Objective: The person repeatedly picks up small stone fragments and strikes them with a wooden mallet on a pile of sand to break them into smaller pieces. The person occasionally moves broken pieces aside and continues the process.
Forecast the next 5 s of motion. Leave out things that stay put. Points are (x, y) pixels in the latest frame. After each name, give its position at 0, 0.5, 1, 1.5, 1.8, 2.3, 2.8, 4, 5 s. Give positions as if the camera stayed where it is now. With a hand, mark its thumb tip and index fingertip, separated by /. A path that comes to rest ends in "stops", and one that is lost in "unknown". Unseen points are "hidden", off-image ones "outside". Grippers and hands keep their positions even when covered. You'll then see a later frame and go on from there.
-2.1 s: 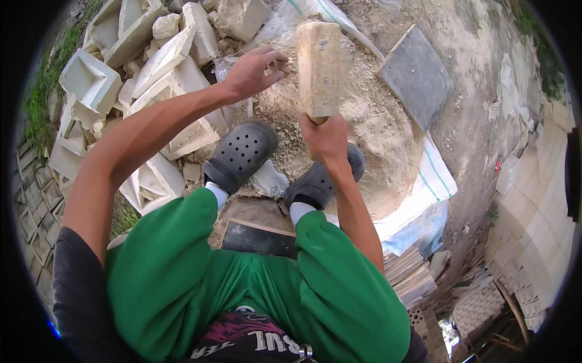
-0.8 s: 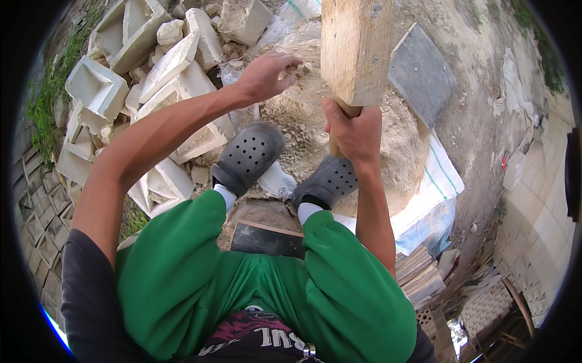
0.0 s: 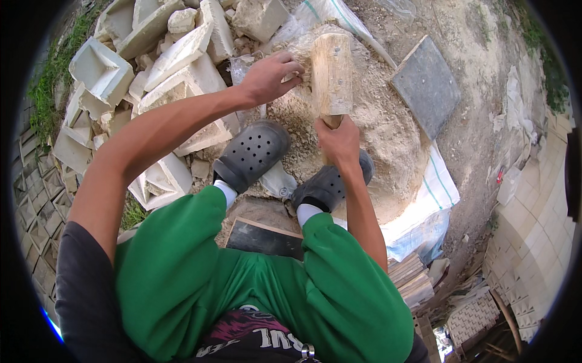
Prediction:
wooden mallet: (333, 82) (333, 84) (320, 82) (325, 93) (332, 80) (316, 79) (332, 86) (339, 79) (339, 81)
left hand: (298, 82)/(303, 70) (304, 84)/(305, 72) (289, 84)/(286, 73) (280, 89)/(276, 79) (278, 93)/(275, 84) (277, 89)/(270, 84) (295, 79)/(285, 72) (293, 109)/(277, 101) (298, 79)/(292, 74)
right hand: (319, 120)/(328, 115) (322, 120)/(333, 114) (314, 122)/(327, 112) (309, 130)/(319, 117) (316, 124)/(327, 115) (311, 121)/(323, 113) (319, 126)/(326, 129) (326, 122)/(332, 120) (325, 121)/(331, 122)

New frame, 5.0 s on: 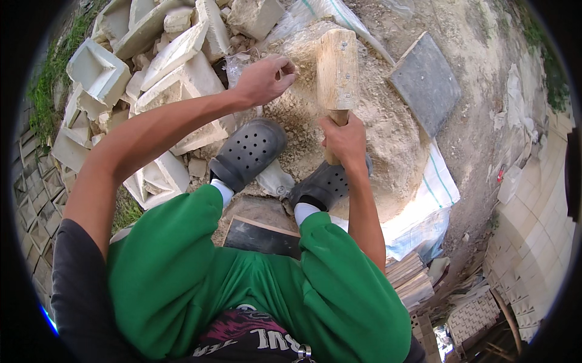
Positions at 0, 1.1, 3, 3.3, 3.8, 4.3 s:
wooden mallet: (337, 78) (335, 79) (367, 87) (316, 81) (322, 85) (321, 93)
left hand: (295, 77)/(289, 71) (294, 77)/(291, 70) (298, 64)/(300, 56) (264, 67)/(268, 58) (268, 84)/(262, 73) (257, 74)/(254, 67)
right hand: (322, 120)/(329, 120) (319, 123)/(328, 116) (340, 128)/(346, 129) (310, 121)/(320, 120) (312, 122)/(321, 119) (308, 127)/(318, 123)

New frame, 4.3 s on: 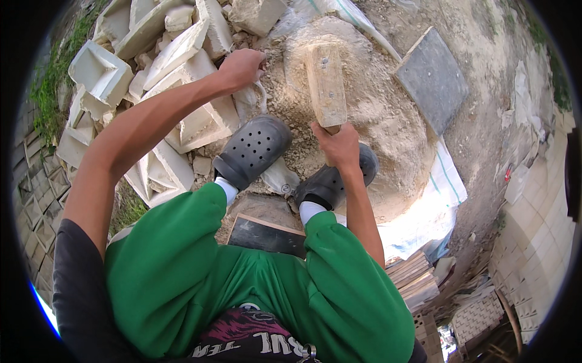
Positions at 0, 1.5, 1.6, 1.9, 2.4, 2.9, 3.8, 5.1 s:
wooden mallet: (326, 90) (360, 89) (361, 89) (360, 88) (365, 75) (378, 63) (335, 66) (385, 90)
left hand: (262, 71)/(259, 64) (268, 98)/(269, 98) (268, 97)/(269, 96) (294, 88)/(292, 79) (308, 70)/(308, 55) (317, 66)/(317, 51) (301, 70)/(295, 62) (278, 68)/(279, 56)
right hand: (314, 125)/(324, 120) (331, 114)/(332, 120) (333, 113)/(334, 119) (335, 112)/(334, 118) (339, 110)/(345, 113) (344, 101)/(351, 99) (324, 108)/(336, 106) (340, 119)/(347, 117)

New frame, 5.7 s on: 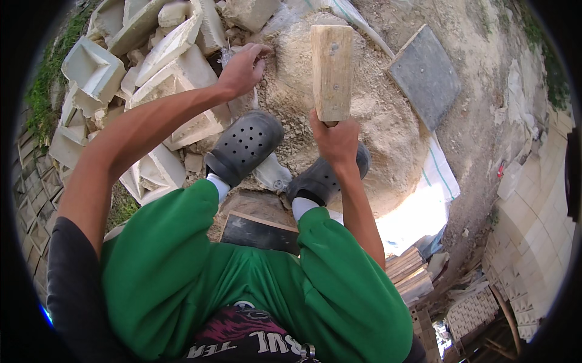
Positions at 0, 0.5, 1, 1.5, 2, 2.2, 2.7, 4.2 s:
wooden mallet: (332, 79) (340, 84) (340, 82) (338, 82) (337, 82) (335, 82) (342, 81) (317, 69)
left hand: (264, 61)/(268, 50) (269, 82)/(265, 69) (261, 61)/(256, 49) (242, 45)/(240, 46) (240, 47)/(241, 44) (242, 51)/(244, 46) (306, 59)/(302, 45) (289, 57)/(285, 50)
right hand: (313, 114)/(324, 108) (318, 116)/(330, 119) (319, 114)/(330, 121) (319, 115)/(329, 118) (318, 115)/(329, 118) (317, 114)/(328, 116) (319, 113)/(327, 115) (311, 108)/(322, 97)

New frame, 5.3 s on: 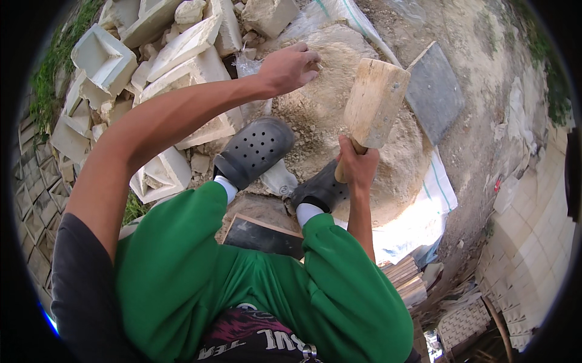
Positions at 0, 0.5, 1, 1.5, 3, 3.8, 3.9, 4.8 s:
wooden mallet: (373, 109) (407, 131) (394, 124) (364, 91) (337, 96) (366, 91) (370, 94) (361, 88)
left hand: (316, 74)/(316, 61) (353, 110)/(341, 104) (328, 82)/(332, 52) (328, 82)/(329, 48) (285, 85)/(279, 49) (280, 86)/(276, 51) (279, 85)/(276, 51) (294, 60)/(306, 28)
right hand: (343, 136)/(348, 138) (371, 147)/(367, 151) (362, 144)/(359, 148) (339, 122)/(341, 125) (318, 132)/(329, 120) (340, 126)/(348, 129) stops

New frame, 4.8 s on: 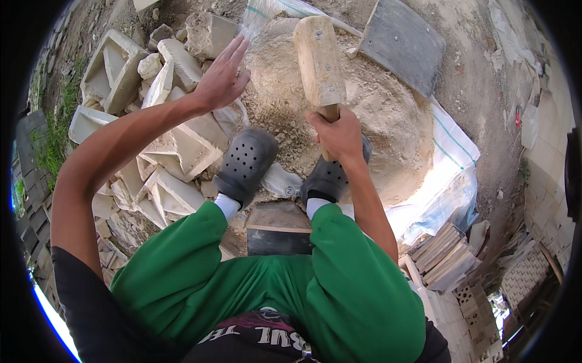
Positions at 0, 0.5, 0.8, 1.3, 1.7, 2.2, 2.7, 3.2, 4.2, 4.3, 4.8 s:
wooden mallet: (320, 69) (384, 96) (379, 93) (383, 96) (381, 96) (383, 96) (384, 96) (388, 98) (382, 94) (378, 91) (375, 88)
left hand: (249, 70)/(247, 38) (315, 83)/(293, 58) (291, 80)/(264, 61) (316, 77)/(295, 55) (335, 83)/(332, 64) (325, 87)/(315, 59) (328, 91)/(312, 66) (334, 98)/(325, 73) (230, 105)/(227, 95) (234, 102)/(229, 93) (248, 97)/(241, 83)
right hand: (312, 115)/(321, 117) (353, 123)/(347, 132) (351, 122)/(345, 132) (354, 123)/(348, 133) (353, 124)/(347, 135) (355, 124)/(348, 135) (356, 123)/(349, 133) (358, 125)/(352, 133) (356, 122)/(350, 132) (352, 122)/(346, 131) (350, 119)/(345, 130)

